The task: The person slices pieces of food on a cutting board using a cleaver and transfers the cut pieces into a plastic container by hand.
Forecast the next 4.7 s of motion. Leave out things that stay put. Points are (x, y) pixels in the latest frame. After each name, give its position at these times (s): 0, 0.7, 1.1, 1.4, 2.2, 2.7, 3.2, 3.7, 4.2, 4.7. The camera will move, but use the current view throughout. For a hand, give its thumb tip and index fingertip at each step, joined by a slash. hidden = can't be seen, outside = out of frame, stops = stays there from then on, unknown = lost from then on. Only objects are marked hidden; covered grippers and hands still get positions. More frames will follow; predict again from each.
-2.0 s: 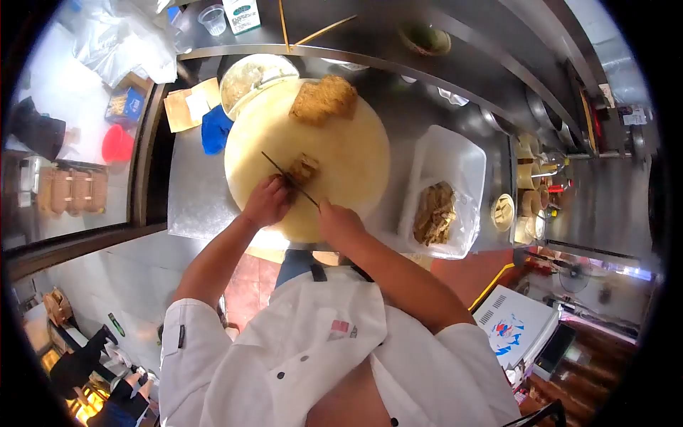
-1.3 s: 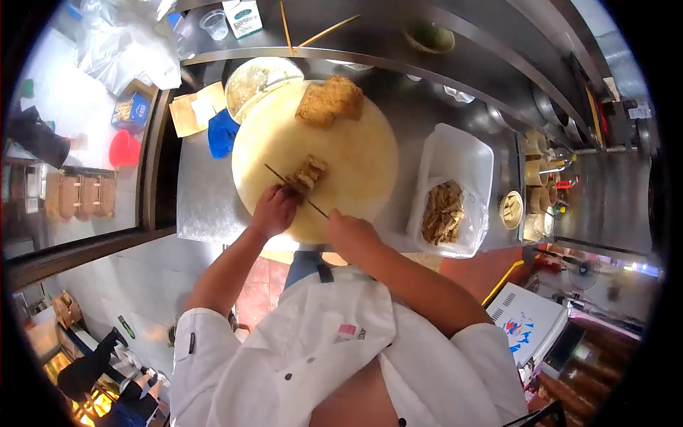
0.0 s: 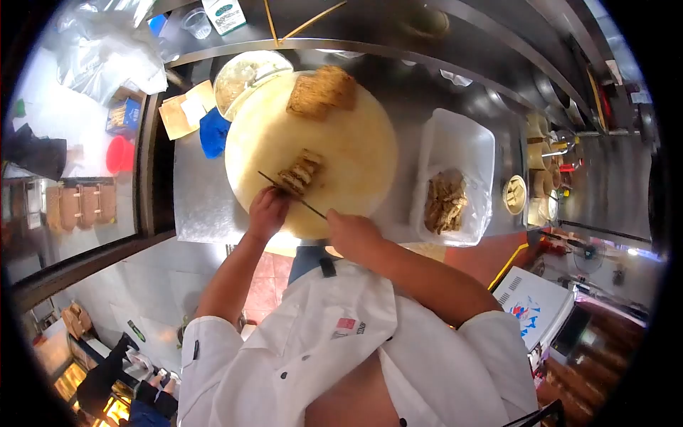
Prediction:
steel cleaver: (295, 197) (341, 188) (360, 182) (317, 189) (478, 236) (438, 231) (381, 215) (386, 212) (331, 182) (305, 183)
small fried tofu piece: (299, 174) (298, 176) (308, 168) (304, 165) (449, 191) hidden hidden hidden hidden hidden
brown fried tofu slab: (332, 88) (332, 88) (332, 88) (332, 88) (332, 88) (332, 88) (335, 91) (321, 150) (306, 186) (308, 182)
left hand: (284, 201)/(287, 197) (268, 191)/(259, 179) (322, 176)/(303, 152) (319, 175)/(308, 154) (451, 197)/(451, 183) (336, 160)/(329, 148) (346, 104)/(338, 65) (329, 178)/(308, 132) (300, 199)/(301, 187) (297, 198)/(298, 188)
right hand: (333, 228)/(339, 225) (360, 214)/(365, 207) (369, 206)/(369, 215) (320, 210)/(321, 215) (471, 265)/(467, 268) (443, 265)/(443, 263) (387, 249)/(393, 252) (397, 242)/(400, 241) (360, 213)/(368, 210) (337, 209)/(344, 207)

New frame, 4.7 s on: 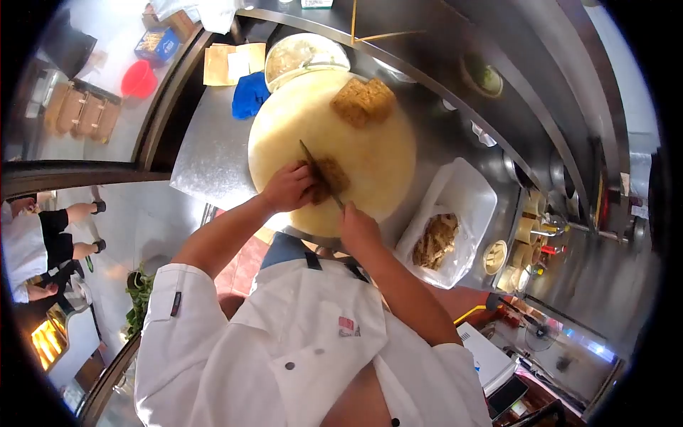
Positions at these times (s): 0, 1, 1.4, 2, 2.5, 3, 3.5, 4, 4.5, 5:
steel cleaver: (323, 178) (376, 207) (345, 185) (344, 184) (344, 184) (344, 185) (339, 183) (333, 169) (335, 173) (331, 183)
left hand: (312, 190)/(316, 181) (330, 202)/(332, 157) (308, 208)/(313, 167) (312, 211)/(312, 168) (309, 209)/(311, 169) (308, 213)/(311, 170) (323, 194)/(330, 181) (320, 192)/(328, 182) (315, 191)/(324, 178) (311, 192)/(322, 179)
right hand: (344, 213)/(350, 215) (376, 238)/(379, 240) (357, 221)/(362, 216) (356, 221)/(360, 221) (358, 220)/(363, 221) (357, 221)/(361, 221) (357, 226)/(360, 225) (350, 214)/(352, 209) (353, 217)/(357, 209) (348, 229)/(351, 223)

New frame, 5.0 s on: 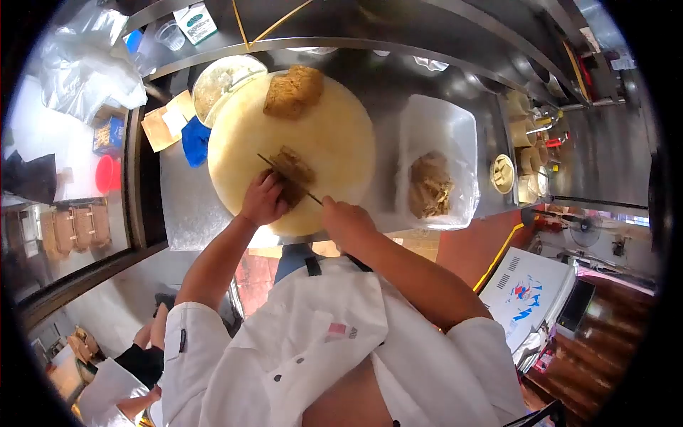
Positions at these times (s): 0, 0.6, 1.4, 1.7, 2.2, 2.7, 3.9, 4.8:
steel cleaver: (292, 181) (285, 178) (286, 188) (288, 193) (277, 187) (271, 184) (276, 199) (258, 181)
left hand: (282, 198)/(285, 182) (280, 200)/(282, 182) (276, 204)/(279, 189) (279, 201)/(278, 192) (275, 208)/(275, 193) (272, 209)/(272, 197) (269, 207)/(269, 201) (266, 207)/(268, 203)
right hand: (329, 215)/(330, 208) (319, 208)/(319, 199) (317, 213)/(317, 206) (322, 226)/(322, 216) (312, 224)/(314, 214) (309, 222)/(310, 208) (315, 233)/(317, 225) (291, 216)/(293, 211)

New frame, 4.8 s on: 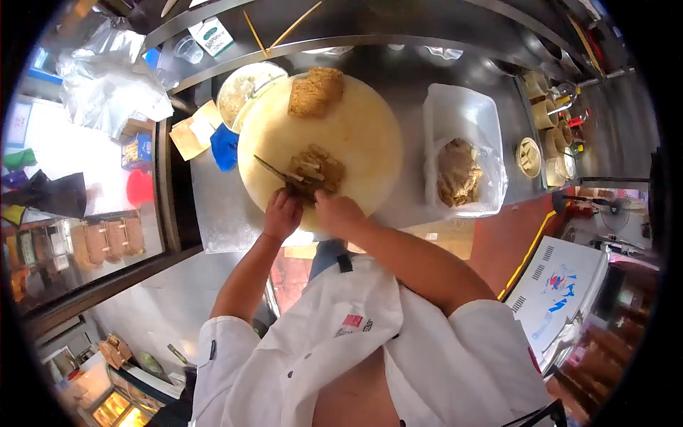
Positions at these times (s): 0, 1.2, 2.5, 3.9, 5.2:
steel cleaver: (288, 179) (324, 177) (511, 226) (525, 222) (382, 169)
brown fried tofu slab: (315, 174) (309, 165) (476, 172) hidden hidden
brown fried tofu slab: (321, 88) (321, 88) (321, 88) (321, 88) (312, 172)
left hand: (297, 204)/(299, 200) (328, 179)/(314, 160) (482, 182)/(479, 167) (409, 151)/(401, 147) (318, 196)/(292, 163)
right hand: (323, 212)/(325, 207) (332, 206)/(329, 209) (506, 253)/(501, 255) (516, 245)/(512, 249) (398, 198)/(406, 201)

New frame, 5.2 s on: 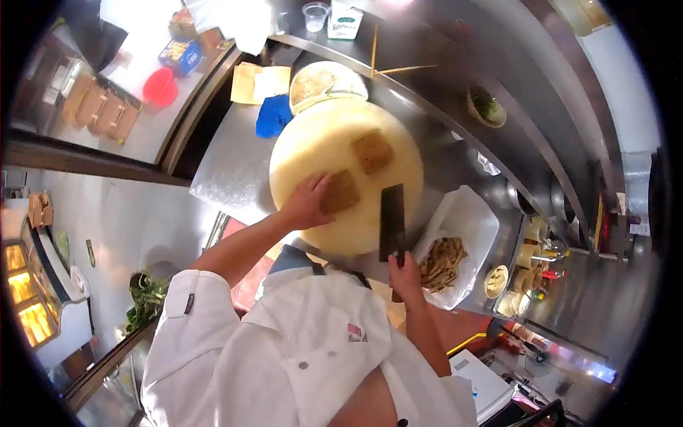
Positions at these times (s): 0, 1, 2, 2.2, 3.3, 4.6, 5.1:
steel cleaver: (393, 226) (341, 198) (384, 233) (380, 224) (357, 197) (350, 193) (347, 191)
left hand: (330, 214)/(328, 175) (323, 207)/(326, 197) (326, 217)/(356, 189) (341, 218)/(332, 174) (342, 213)/(346, 197) (333, 204)/(339, 195) (335, 205)/(337, 197)
right hand: (392, 256)/(394, 261) (355, 233)/(359, 229) (380, 262)/(386, 264) (378, 254)/(383, 255) (370, 238)/(374, 235) (363, 235)/(364, 233) (357, 234)/(359, 228)

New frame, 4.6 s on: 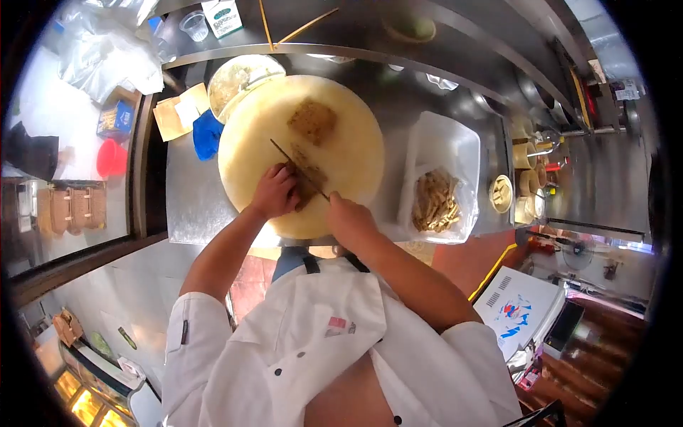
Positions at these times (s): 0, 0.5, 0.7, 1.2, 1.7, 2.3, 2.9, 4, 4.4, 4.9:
steel cleaver: (303, 173) (299, 172) (299, 173) (302, 178) (298, 178) (294, 175) (286, 176) (308, 184) (283, 182) (282, 183)
left hand: (294, 191)/(296, 179) (296, 190)/(295, 182) (298, 194)/(295, 189) (294, 194)/(289, 190) (299, 195)/(292, 191) (295, 195)/(292, 192) (285, 204)/(286, 190) stops
right hand: (334, 209)/(336, 206) (329, 210)/(329, 203) (328, 210)/(329, 203) (330, 219)/(329, 211) (323, 218)/(324, 209) (321, 219)/(324, 208) (314, 215)/(315, 209) (323, 231)/(324, 216) (308, 219)/(311, 210) (308, 221)/(308, 211)

